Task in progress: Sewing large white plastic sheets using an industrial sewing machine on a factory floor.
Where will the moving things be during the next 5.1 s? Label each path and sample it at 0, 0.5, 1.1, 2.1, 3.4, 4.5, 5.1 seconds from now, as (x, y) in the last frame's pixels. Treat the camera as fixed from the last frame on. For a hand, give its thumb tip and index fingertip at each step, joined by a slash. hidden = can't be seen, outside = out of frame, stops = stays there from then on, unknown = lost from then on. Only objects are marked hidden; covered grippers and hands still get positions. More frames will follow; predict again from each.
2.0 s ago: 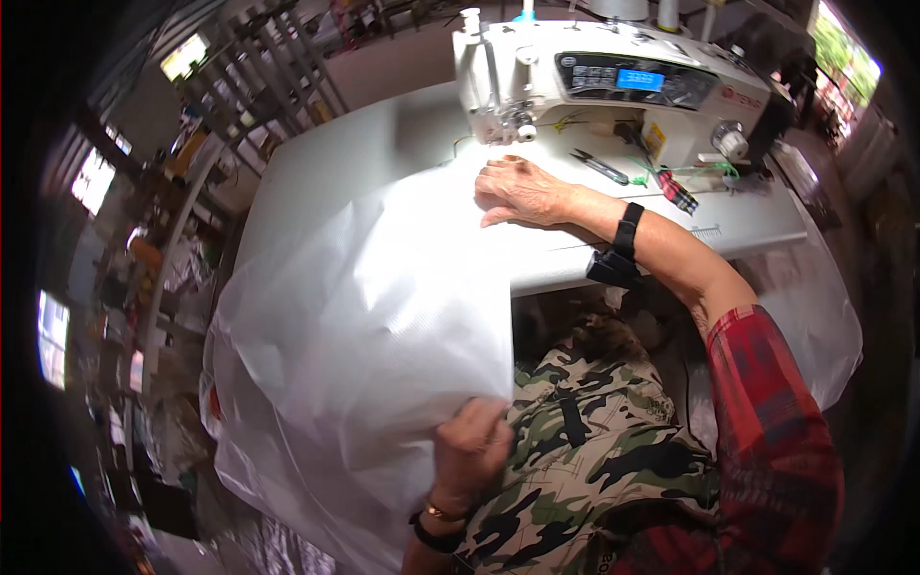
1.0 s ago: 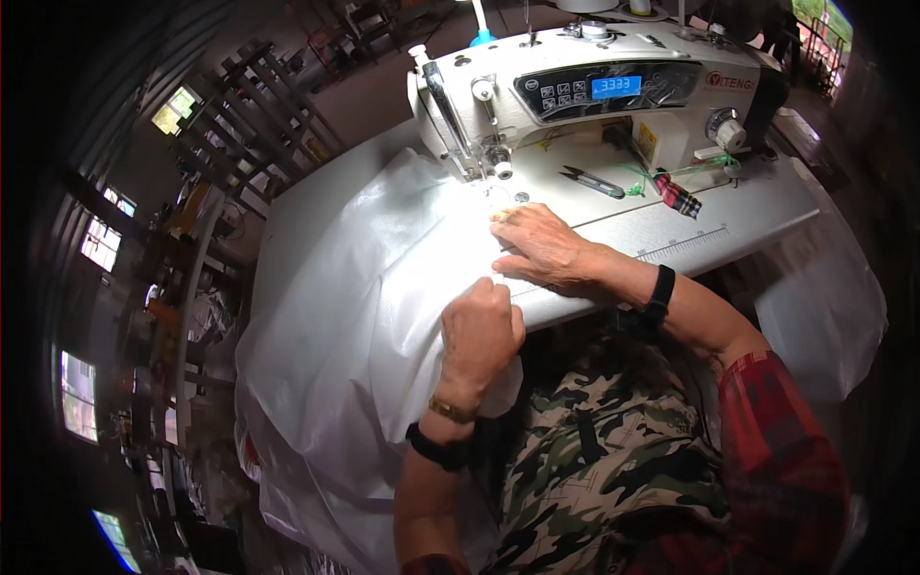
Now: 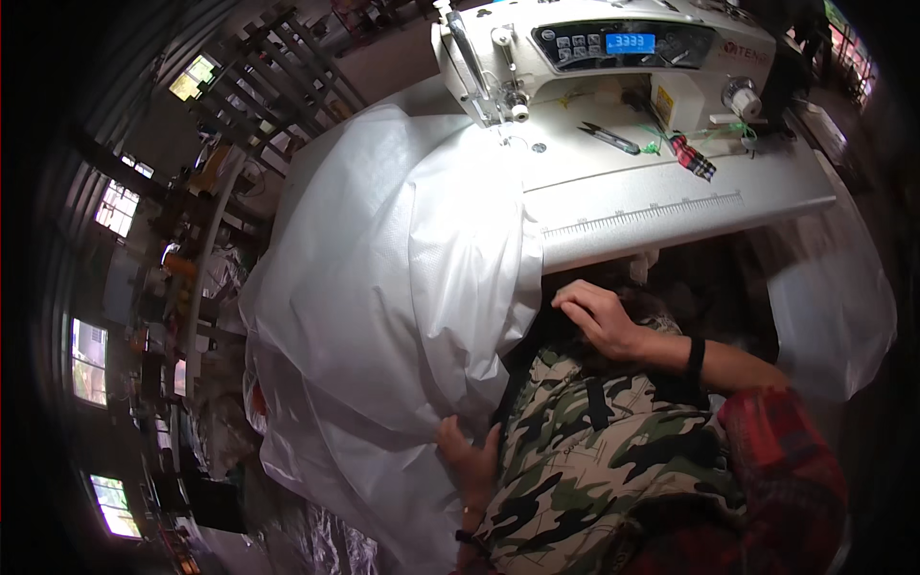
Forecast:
large white plastic sheet: (391, 316) (395, 302) (400, 308) (410, 332) (360, 320) (407, 329) (417, 332)
left hand: (496, 426)/(451, 417) (367, 486)/(363, 468) (313, 395)/(316, 383) (352, 418)/(361, 419) (487, 458)/(480, 447) (449, 496)/(451, 492) (444, 429)/(449, 428)
right hand: (564, 306)/(560, 299) (521, 294)/(505, 296) (483, 328)/(466, 320) (555, 365)/(558, 344) (369, 395)/(356, 374) (516, 419)/(524, 417) (505, 431)/(498, 420)

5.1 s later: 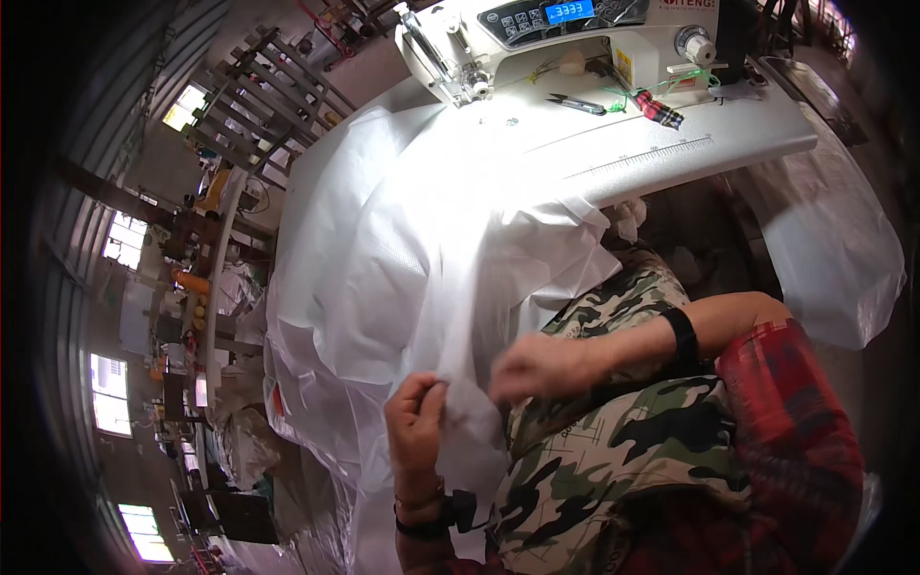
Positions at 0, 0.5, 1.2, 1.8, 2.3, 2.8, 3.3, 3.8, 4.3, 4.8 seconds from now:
left hand: (441, 386)/(446, 385) (375, 366)/(387, 374) (418, 368)/(424, 374) (511, 390)/(511, 386) (508, 383)/(514, 378) (504, 366)/(506, 364) (488, 368)/(486, 373) (510, 362)/(506, 366) (532, 370)/(532, 369) (462, 376)/(463, 374)
right hand: (500, 384)/(495, 377) (521, 346)/(516, 351) (539, 318)/(537, 324) (533, 369)/(535, 371) (536, 386)/(534, 375) (581, 276)/(580, 261) (608, 229)/(607, 213) (580, 342)/(595, 340) (556, 413)/(561, 398) (523, 314)/(523, 291)

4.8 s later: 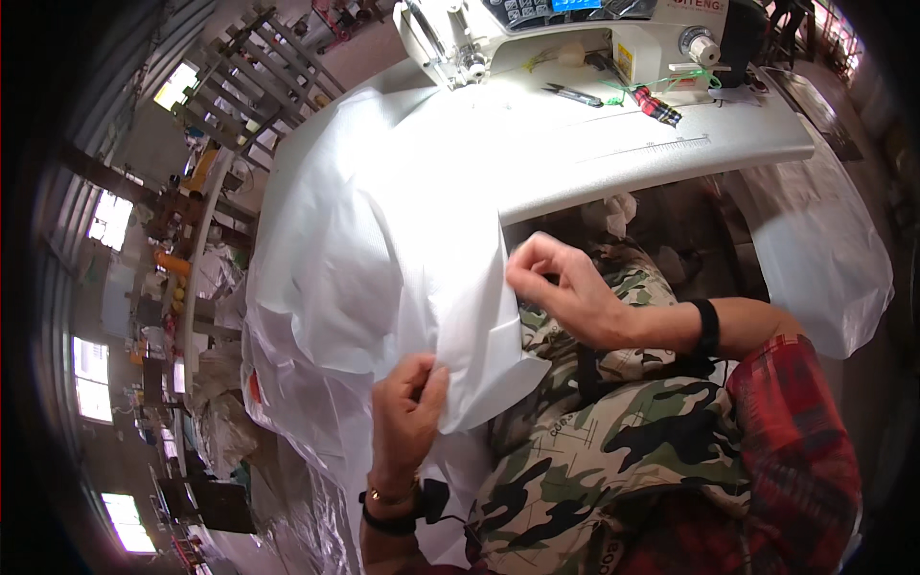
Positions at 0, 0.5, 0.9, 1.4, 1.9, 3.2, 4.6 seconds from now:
large white plastic sheet: (381, 287) (365, 283) (367, 291) (367, 331) (366, 329) (376, 255) (318, 267)
left hand: (442, 371)/(443, 370) (463, 390)/(462, 390) (496, 377)/(493, 371) (489, 379)/(479, 355) (483, 356)/(473, 347) (535, 353)/(531, 355) (513, 185)/(497, 166)
right hand: (508, 308)/(508, 285) (429, 343)/(411, 315) (498, 304)/(504, 287) (487, 301)/(487, 293) (500, 285)/(493, 269) (483, 178)/(494, 147) (495, 157)/(491, 134)

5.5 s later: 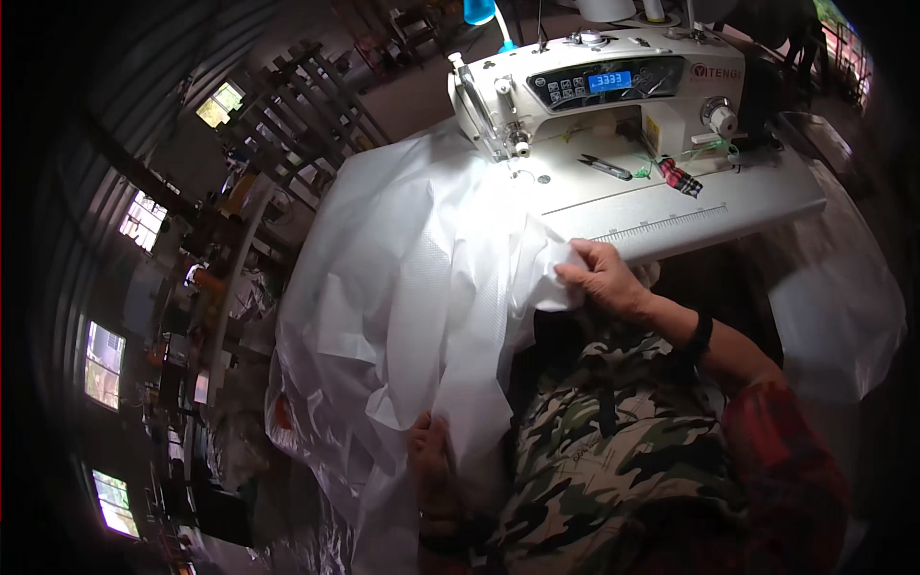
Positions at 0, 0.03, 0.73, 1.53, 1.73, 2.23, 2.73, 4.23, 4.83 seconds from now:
large white plastic sheet: (410, 316) (409, 320) (419, 316) (417, 321) (416, 326) (411, 327) (414, 317) (428, 324) (431, 322)
left hand: (438, 418)/(444, 413) (437, 418)/(444, 414) (420, 407)/(432, 402) (496, 413)/(487, 399) (494, 400)/(493, 391) (436, 347)/(445, 355) (440, 348)/(449, 357) (528, 386)/(535, 387) (508, 373)/(518, 389)
right hand: (557, 281)/(560, 280) (562, 280)/(563, 280) (573, 324)/(572, 335) (508, 462)/(517, 448) (512, 430)/(520, 416) (540, 289)/(535, 271) (524, 261)/(524, 269) (546, 439)/(546, 426) (582, 319)/(600, 273)

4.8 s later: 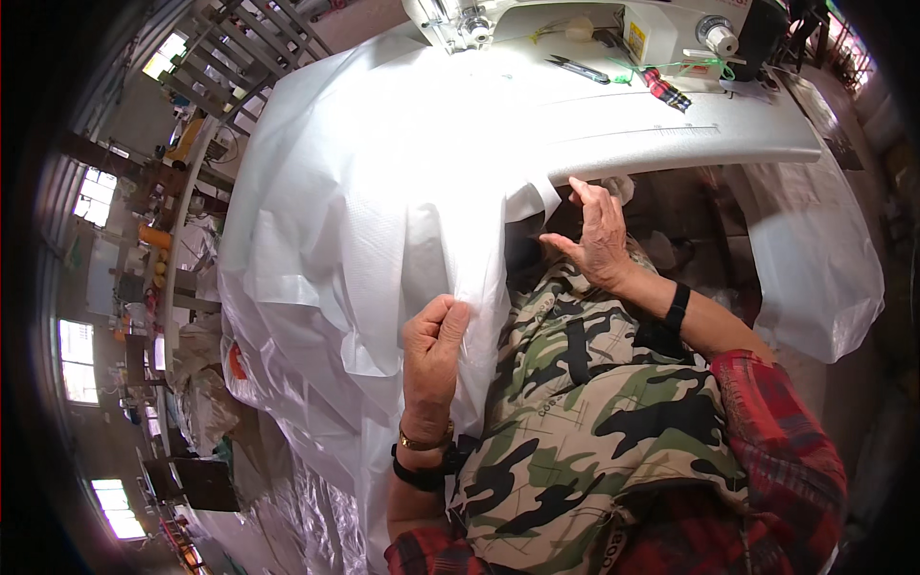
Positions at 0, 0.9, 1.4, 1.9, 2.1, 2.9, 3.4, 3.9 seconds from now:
large white plastic sheet: (367, 244) (363, 253) (344, 264) (345, 267) (342, 271) (332, 278) (335, 256) (342, 243)
right hand: (547, 238)/(569, 185) (554, 223)/(553, 195) (555, 233)/(549, 212) (558, 234)/(545, 213) (556, 229)/(544, 215) (506, 269)/(497, 253) (489, 200)/(486, 186) (493, 348)/(485, 338)

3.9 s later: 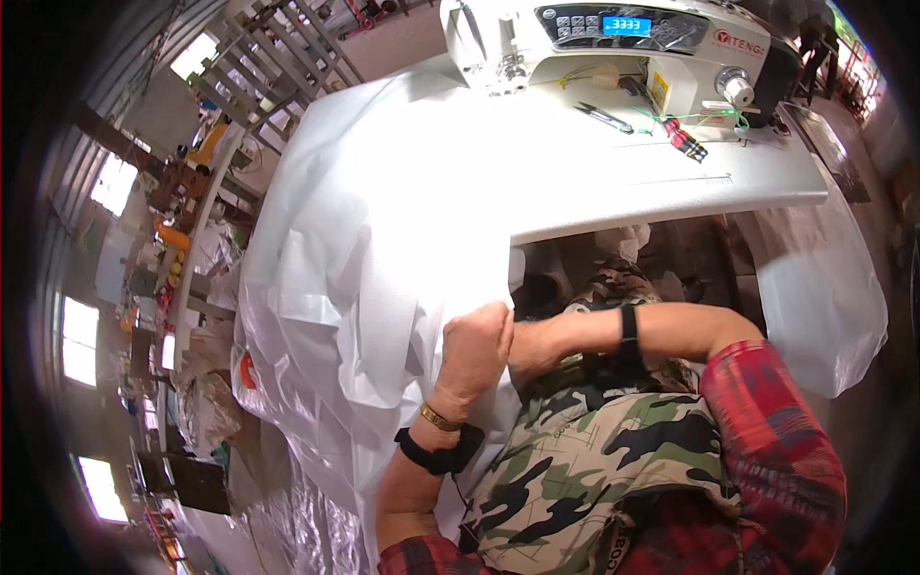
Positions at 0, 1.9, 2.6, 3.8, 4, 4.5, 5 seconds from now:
large white plastic sheet: (374, 266) (378, 315) (384, 245) (405, 195) (400, 199) (383, 201) (372, 207)
left hand: (508, 313)/(500, 324) (503, 305)/(497, 280) (534, 292)/(524, 301) (508, 169)/(497, 174) (502, 174)/(494, 180) (500, 159)/(497, 160) (511, 181)/(511, 172)
right hand: (510, 379)/(503, 369) (517, 233)/(513, 213) (517, 174)/(529, 155) (518, 149)/(518, 149) (517, 148)/(515, 150) (518, 150)/(521, 151) (526, 147)/(523, 151)

